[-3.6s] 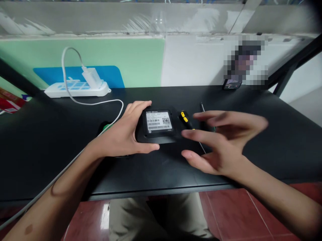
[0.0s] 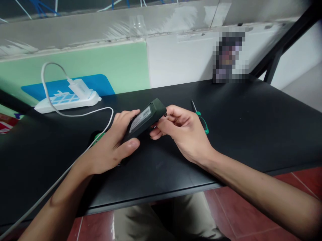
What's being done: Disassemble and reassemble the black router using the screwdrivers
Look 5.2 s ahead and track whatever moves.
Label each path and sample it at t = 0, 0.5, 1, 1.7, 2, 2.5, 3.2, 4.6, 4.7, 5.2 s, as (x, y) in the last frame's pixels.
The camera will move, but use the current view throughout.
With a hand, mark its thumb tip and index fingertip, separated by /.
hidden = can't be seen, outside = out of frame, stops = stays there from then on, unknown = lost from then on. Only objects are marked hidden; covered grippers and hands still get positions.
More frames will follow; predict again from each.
left hand: (141, 138)/(145, 112) (133, 136)/(143, 112) (137, 147)/(144, 114) (145, 157)/(142, 110) (144, 155)/(141, 109) (144, 153)/(141, 110) (141, 154)/(140, 110) (139, 153)/(138, 110) (140, 153)/(137, 111) (141, 147)/(134, 108)
right hand: (153, 120)/(158, 122) (160, 114)/(159, 122) (153, 126)/(155, 125) (151, 123)/(152, 128) (151, 122)/(150, 127) (152, 121)/(150, 126) (154, 119)/(154, 125) (154, 136)/(164, 129) (155, 133)/(162, 127) (156, 126)/(156, 129)

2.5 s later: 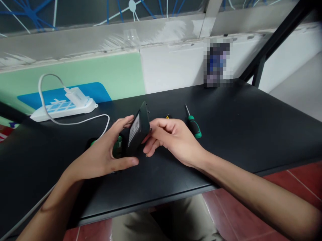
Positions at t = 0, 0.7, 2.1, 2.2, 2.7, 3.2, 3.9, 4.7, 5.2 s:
black plastic router cover: (137, 133) (137, 132) (139, 133) (138, 133) (138, 130) (139, 142) (149, 148) (156, 161) (157, 163)
left hand: (138, 158)/(136, 117) (136, 160)/(134, 117) (134, 159)/(132, 117) (135, 159)/(132, 118) (136, 153)/(129, 115) (131, 165)/(133, 127) (137, 150)/(133, 117) (147, 185)/(151, 140) (120, 134)/(125, 117)
right hand: (145, 129)/(144, 133) (146, 127)/(147, 132) (148, 142)/(157, 136) (148, 139)/(154, 133) (150, 131)/(150, 135) (168, 131)/(161, 121) (167, 139)/(174, 139) (179, 162)/(181, 155) (162, 134)/(163, 136)

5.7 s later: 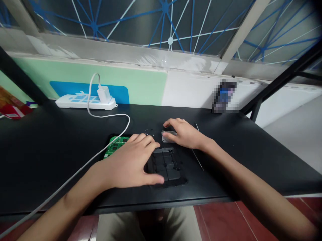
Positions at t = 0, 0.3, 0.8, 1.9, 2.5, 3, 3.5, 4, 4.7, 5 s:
silver metal plate with yellow pad: (170, 137) (170, 136) (172, 135) (170, 144) (172, 150) (169, 161) (169, 161) stops
yellow and black screwdriver: (187, 133) (187, 133) (187, 133) (187, 133) (187, 133) (187, 133) (187, 133) (187, 133) (187, 127) (190, 110)
left hand: (162, 178)/(161, 151) (158, 190)/(161, 151) (167, 184)/(163, 142) (163, 152)/(166, 129) (160, 157)/(170, 141) (158, 171)/(161, 158) (161, 171)/(162, 158) (162, 172)/(163, 158) (159, 192)/(165, 159) (161, 195)/(163, 163)
right hand: (164, 134)/(164, 127) (168, 142)/(164, 127) (172, 142)/(166, 122) (167, 156)/(167, 121) (172, 163)/(172, 130) (172, 173)/(163, 141) (171, 175)/(163, 144) (174, 177)/(165, 146) (183, 124)/(179, 114) (194, 107)/(206, 89)

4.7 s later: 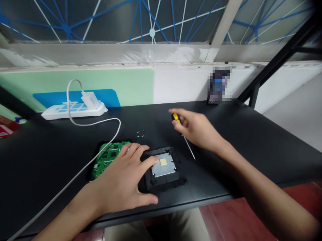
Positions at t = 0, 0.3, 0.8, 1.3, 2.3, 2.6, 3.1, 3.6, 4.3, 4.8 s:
black plastic router cover: (164, 169) (164, 171) (166, 178) (164, 174) (164, 171) stops
silver metal plate with yellow pad: (163, 165) (163, 166) (165, 172) (163, 168) stops
yellow and black screwdriver: (179, 125) (176, 107) (158, 124) (181, 112) (186, 125) (186, 124) (186, 125) (187, 125) (188, 124) (189, 124)
small dark screw: hidden hidden hidden (155, 138) (170, 156) stops
left hand: (155, 198)/(159, 161) (157, 201)/(158, 166) (158, 209)/(158, 172) (151, 198)/(159, 167) (156, 197)/(157, 164) (161, 198)/(162, 161) (171, 200)/(170, 159) (173, 195)/(169, 159) (172, 191)/(170, 160) (174, 191)/(171, 160)
right hand: (175, 122)/(170, 112) (180, 103)/(191, 82) (158, 127)/(164, 110) (184, 107)/(190, 91) (189, 118)/(188, 110) (188, 118)/(188, 109) (189, 118)/(189, 109) (189, 119)/(190, 109) (190, 118)/(192, 109) (189, 118)/(193, 110)

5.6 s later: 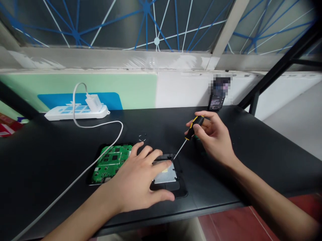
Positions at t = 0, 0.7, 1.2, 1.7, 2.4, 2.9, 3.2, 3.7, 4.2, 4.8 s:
yellow and black screwdriver: (192, 131) (189, 132) (176, 138) (181, 139) (186, 139) (188, 141) (186, 137) (189, 143) (190, 144) (186, 141)
left hand: (176, 198)/(173, 166) (176, 197)/(174, 167) (170, 200)/(169, 160) (156, 207)/(161, 153) (156, 206)/(161, 153) (155, 206)/(161, 154) (156, 205)/(161, 154) (159, 208)/(161, 154) stops
right hand: (193, 125)/(197, 116) (192, 129)/(194, 113) (178, 144)/(170, 122) (184, 143)/(185, 118) (194, 138)/(191, 118) (185, 142)/(191, 126) (194, 137)/(194, 112) (193, 142)/(191, 126) (179, 145)/(190, 127) (181, 141)/(190, 120)

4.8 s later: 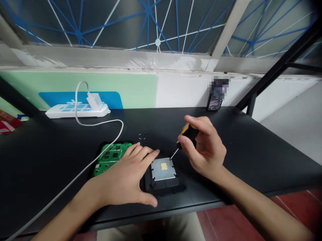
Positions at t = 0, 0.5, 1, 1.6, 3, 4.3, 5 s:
yellow and black screwdriver: (185, 138) (185, 135) (188, 136) (187, 140) (183, 135) (190, 121) (156, 120)
right hand: (180, 139)/(188, 118) (191, 136)/(193, 111) (201, 136)/(196, 112) (200, 138)/(190, 122) (188, 138)/(195, 111) (184, 124)/(199, 102) (153, 122)/(158, 111)

